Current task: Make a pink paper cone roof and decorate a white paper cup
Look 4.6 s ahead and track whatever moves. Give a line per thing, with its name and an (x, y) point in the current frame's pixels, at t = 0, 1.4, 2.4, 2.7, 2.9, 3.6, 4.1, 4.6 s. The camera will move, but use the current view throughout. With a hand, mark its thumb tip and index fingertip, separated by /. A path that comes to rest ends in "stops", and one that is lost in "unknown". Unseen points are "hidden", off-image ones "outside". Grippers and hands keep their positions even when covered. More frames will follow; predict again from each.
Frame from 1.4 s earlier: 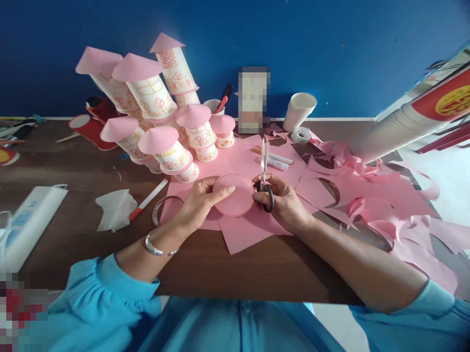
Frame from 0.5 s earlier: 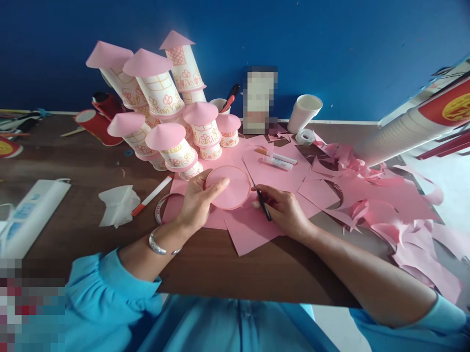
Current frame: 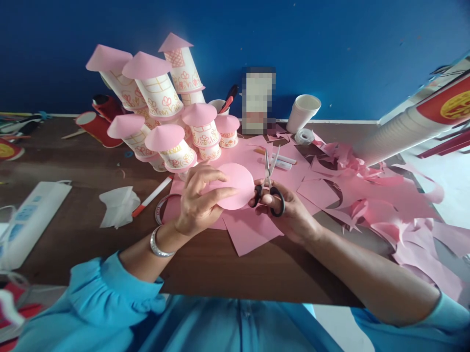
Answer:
pink paper circle: (234, 186) (218, 172) (227, 175) stops
black-handled scissors: (268, 181) (259, 193) (257, 199) stops
left hand: (225, 188)/(237, 194) (223, 171)/(224, 174) (227, 177)/(231, 171) (226, 178)/(231, 170) (226, 177)/(232, 169) (228, 176)/(231, 173) (228, 177)/(230, 176) (227, 177)/(228, 179)
right hand: (263, 197)/(256, 184) (257, 207)/(252, 192) (256, 210)/(248, 198) (259, 209)/(250, 197) stops

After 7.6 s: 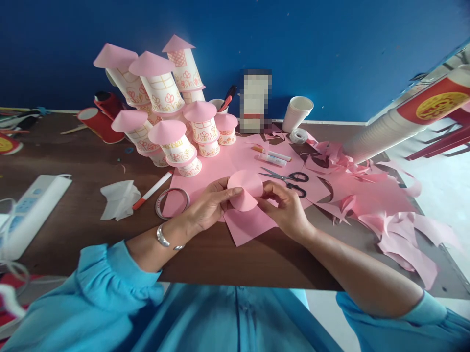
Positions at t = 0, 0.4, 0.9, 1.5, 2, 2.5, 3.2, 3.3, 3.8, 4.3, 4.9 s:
pink paper circle: (245, 190) (241, 188) (247, 185) (246, 188) (242, 185) (243, 197) (243, 200) (244, 202) (243, 207) stops
white glue stick: (275, 160) (275, 160) (275, 160) (275, 160) (275, 160) (275, 160) (275, 160) (275, 160) (275, 160) (276, 159) (252, 187)
clear glue stick cap: (261, 156) (261, 156) (261, 156) (261, 156) (261, 156) (261, 156) (261, 156) (261, 156) (261, 156) (263, 156) (236, 188)
left hand: (243, 188)/(246, 185) (245, 188)/(242, 183) (245, 192)/(244, 184) (253, 199)/(248, 186) (248, 195)/(249, 188) (236, 180)/(229, 188) (237, 190)/(230, 196) (233, 192)/(227, 198) (230, 195)/(220, 204) (231, 183)/(228, 186) (244, 196)/(244, 182)
right hand: (252, 197)/(261, 203) (243, 200)/(254, 205) (252, 201)/(256, 200) (248, 200)/(253, 205) (246, 209)/(246, 200) (257, 196)/(257, 203) (271, 178)/(270, 181) (277, 176)/(271, 176) (279, 174)/(275, 174) (281, 161)/(279, 162) (254, 189)/(250, 182)

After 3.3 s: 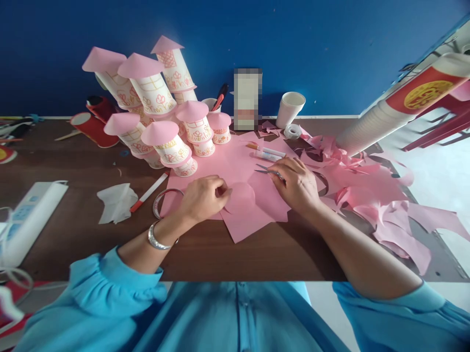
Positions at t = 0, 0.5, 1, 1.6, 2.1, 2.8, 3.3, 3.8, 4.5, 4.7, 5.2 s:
white glue stick: (270, 156) (270, 156) (270, 156) (245, 185) (242, 188) (253, 180) (244, 190) (242, 190) (250, 180) (262, 176) (247, 185)
clear glue stick cap: (257, 154) (257, 154) (258, 153) (230, 186) (227, 185) hidden hidden hidden hidden hidden (226, 193)
left hand: (229, 190)/(223, 196) (227, 193)/(217, 202) (226, 181)/(224, 184) (239, 193)/(239, 179) (238, 190)/(237, 180) (237, 190)/(233, 166) (238, 190)/(235, 185) (240, 193)/(234, 190) (243, 198)/(238, 178) (236, 199)/(238, 194) (231, 206)/(231, 207)
right hand: (272, 172)/(266, 172) (274, 171)/(271, 171) (276, 157)/(274, 158) (249, 186)/(246, 179) (248, 188)/(242, 180) (259, 178)/(252, 174) (258, 178)/(257, 194) (257, 178)/(263, 200) (260, 180)/(259, 173) (267, 174)/(269, 171) (243, 192)/(248, 189)

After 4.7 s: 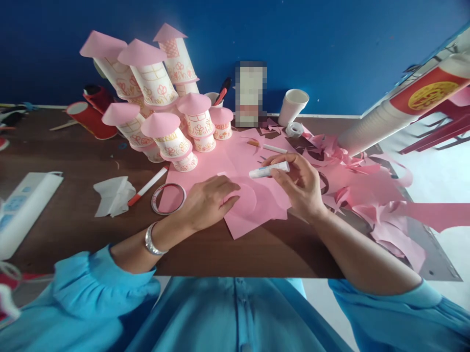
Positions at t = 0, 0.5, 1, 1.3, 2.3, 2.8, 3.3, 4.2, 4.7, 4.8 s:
white glue stick: (269, 170) (253, 184) (246, 188) (245, 187) (247, 188) (254, 181) (247, 185) (254, 180) stops
left hand: (238, 195)/(240, 190) (232, 203)/(232, 203) stops
right hand: (271, 170)/(272, 167) (245, 188)/(250, 185) (236, 193)/(240, 190) (238, 190)/(243, 190) (238, 190)/(244, 190) (248, 184)/(251, 183) (240, 188)/(243, 187) (249, 186)/(251, 183) (250, 181)/(253, 180) (247, 184)/(249, 183)

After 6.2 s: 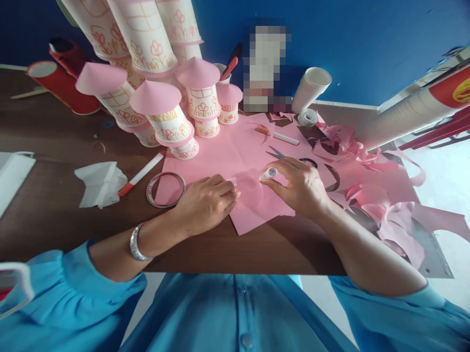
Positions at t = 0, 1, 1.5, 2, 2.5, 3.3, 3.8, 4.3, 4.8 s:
white glue stick: (269, 174) (296, 159) (280, 183) (268, 186) (264, 184) (279, 165) (271, 165) (271, 174) (268, 178)
clear glue stick cap: (232, 181) (232, 181) (232, 181) (232, 181) (232, 181) (232, 181) (232, 177) (239, 173) (246, 176)
left hand: (236, 198)/(234, 198) (236, 196)/(237, 197) (262, 187)/(264, 178) (254, 187)/(252, 175) (252, 184)/(248, 176) (251, 187)/(249, 152) (228, 181)/(228, 175) (241, 179)/(235, 170) (243, 180)/(240, 173)
right hand: (264, 175)/(264, 175) (296, 156)/(289, 154) (283, 166)/(262, 178) (275, 181)/(267, 168) (278, 176)/(273, 166) (287, 164)/(277, 165) (276, 165)/(272, 161) (270, 171)/(268, 169) (264, 175)/(260, 175)

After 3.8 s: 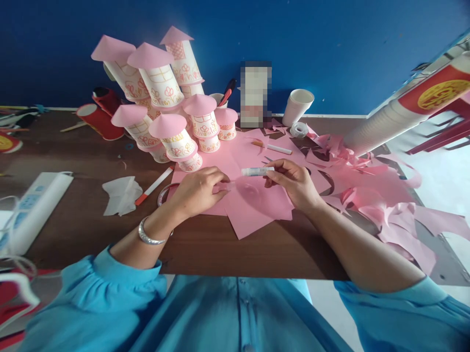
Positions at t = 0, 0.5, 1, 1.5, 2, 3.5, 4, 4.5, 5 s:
white glue stick: (257, 171) (256, 178) (254, 181) (283, 156) (282, 152) stops
clear glue stick cap: (231, 185) (235, 181) (239, 182) (269, 153) (267, 150) stops
left hand: (228, 189)/(228, 183) (238, 186)/(234, 178) (240, 187)/(237, 181) (239, 203)/(239, 180) (238, 207)/(239, 178) (234, 183)/(227, 192) (240, 192)/(233, 200) stops
right hand: (266, 172)/(265, 169) (261, 177)/(261, 177) (255, 181)/(255, 182) (290, 158)/(283, 149) (254, 205)/(259, 190) (251, 193)/(259, 197) (246, 196)/(262, 203) stops

